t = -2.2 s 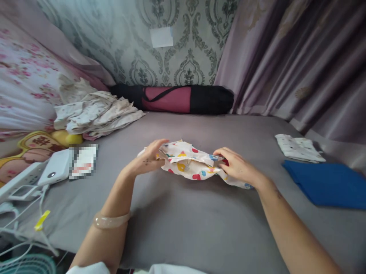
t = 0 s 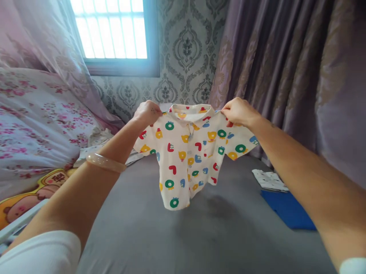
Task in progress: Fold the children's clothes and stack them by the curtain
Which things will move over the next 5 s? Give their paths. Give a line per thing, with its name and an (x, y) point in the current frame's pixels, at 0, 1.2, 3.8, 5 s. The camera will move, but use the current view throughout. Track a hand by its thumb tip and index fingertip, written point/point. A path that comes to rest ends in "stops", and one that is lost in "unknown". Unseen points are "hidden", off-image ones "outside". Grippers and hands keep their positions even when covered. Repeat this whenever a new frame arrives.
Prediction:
white child's shirt with colorful letters: (189, 155) (189, 139) hidden (188, 208)
left hand: (162, 109)/(160, 115) (171, 119)/(169, 120) (126, 105)/(110, 90) (174, 169)/(171, 167)
right hand: (218, 104)/(220, 112) (217, 115)/(213, 117) (302, 124)/(261, 99) (204, 170)/(204, 166)

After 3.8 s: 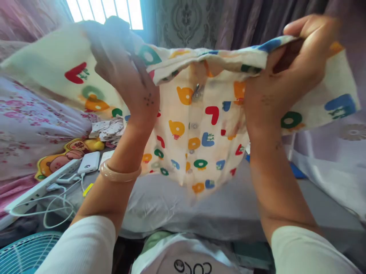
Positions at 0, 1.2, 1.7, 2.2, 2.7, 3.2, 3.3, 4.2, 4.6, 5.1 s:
white child's shirt with colorful letters: (193, 122) (187, 170) (188, 167) (186, 168) (187, 165) (187, 164) (186, 164) (186, 160) (186, 157) (185, 155)
left hand: (144, 63)/(134, 52) (176, 141)/(172, 140) (178, 139)/(173, 139) (153, 141)/(152, 143) (167, 141)/(164, 143) (166, 138)/(163, 138) (165, 138)/(163, 138) unknown
right hand: (254, 71)/(236, 58) (201, 141)/(202, 139) (196, 141)/(200, 140) (218, 140)/(219, 145) (211, 144)/(212, 144) (214, 143)/(214, 138) (215, 143)/(214, 139) (213, 169)/(217, 172) stops

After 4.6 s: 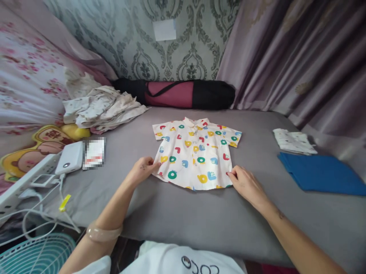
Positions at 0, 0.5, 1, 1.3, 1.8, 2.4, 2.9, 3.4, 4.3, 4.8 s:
left hand: (162, 163)/(155, 168) (160, 164)/(154, 165) (158, 168)/(158, 168) (166, 174)/(165, 171) (192, 182)/(193, 185) (161, 129)/(158, 129) (159, 126)/(158, 124) (186, 143)/(192, 140) (208, 139)/(208, 133) (212, 140)/(211, 133)
right hand: (230, 173)/(232, 177) (230, 172)/(234, 177) (232, 176)/(230, 175) (229, 177)/(226, 179) (206, 181)/(204, 186) (169, 148)/(168, 145) (165, 154)/(166, 144) (203, 147)/(201, 140) (199, 193)/(189, 180) (214, 166)/(208, 154)

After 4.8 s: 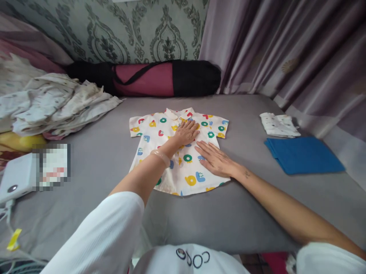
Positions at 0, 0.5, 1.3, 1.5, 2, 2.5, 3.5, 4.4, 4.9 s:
left hand: (198, 132)/(197, 125) (187, 149)/(181, 137) (150, 188)/(147, 170) (145, 198)/(145, 178) (159, 123)/(162, 121) (159, 124)/(153, 117) (130, 123)/(130, 121) (157, 121)/(154, 115) unknown
right hand: (201, 162)/(195, 149) (194, 154)/(187, 155) (161, 137)/(160, 129) unknown

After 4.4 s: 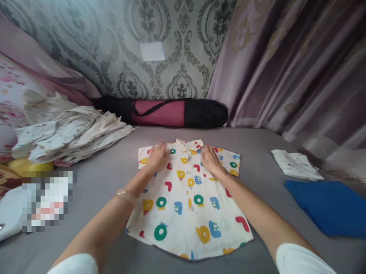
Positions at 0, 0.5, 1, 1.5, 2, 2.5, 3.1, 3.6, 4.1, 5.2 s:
white child's shirt with colorful letters: (189, 194) (189, 194) (189, 194) (189, 194) (190, 198) (191, 194) (191, 198) (188, 198) (186, 196) (182, 195)
right hand: (202, 152)/(204, 146) (212, 157)/(213, 150) (234, 159)/(236, 153) (237, 188)/(238, 195) (235, 211)/(235, 210) (233, 224)/(229, 217) (235, 228)/(223, 216) (232, 242)/(214, 235) (224, 244)/(222, 247) (220, 262)/(212, 224)

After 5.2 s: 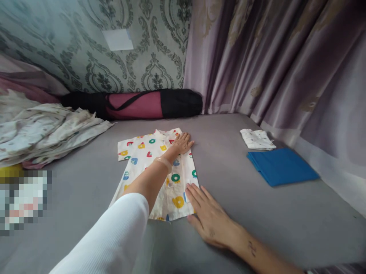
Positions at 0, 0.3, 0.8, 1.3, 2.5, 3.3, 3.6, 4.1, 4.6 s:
left hand: (193, 142)/(191, 136) (192, 140)/(190, 133) (175, 147)/(172, 139) (174, 147)/(171, 139) (170, 145)/(170, 140) (171, 147)/(172, 142) (176, 155)/(172, 147) stops
right hand: (190, 216)/(185, 191) (196, 228)/(185, 214) (177, 142)/(173, 137) (181, 141)/(184, 135) (175, 161)/(178, 150) (172, 204)/(170, 188) (178, 149)/(175, 146) (178, 140)/(181, 134) (174, 142)/(178, 135)

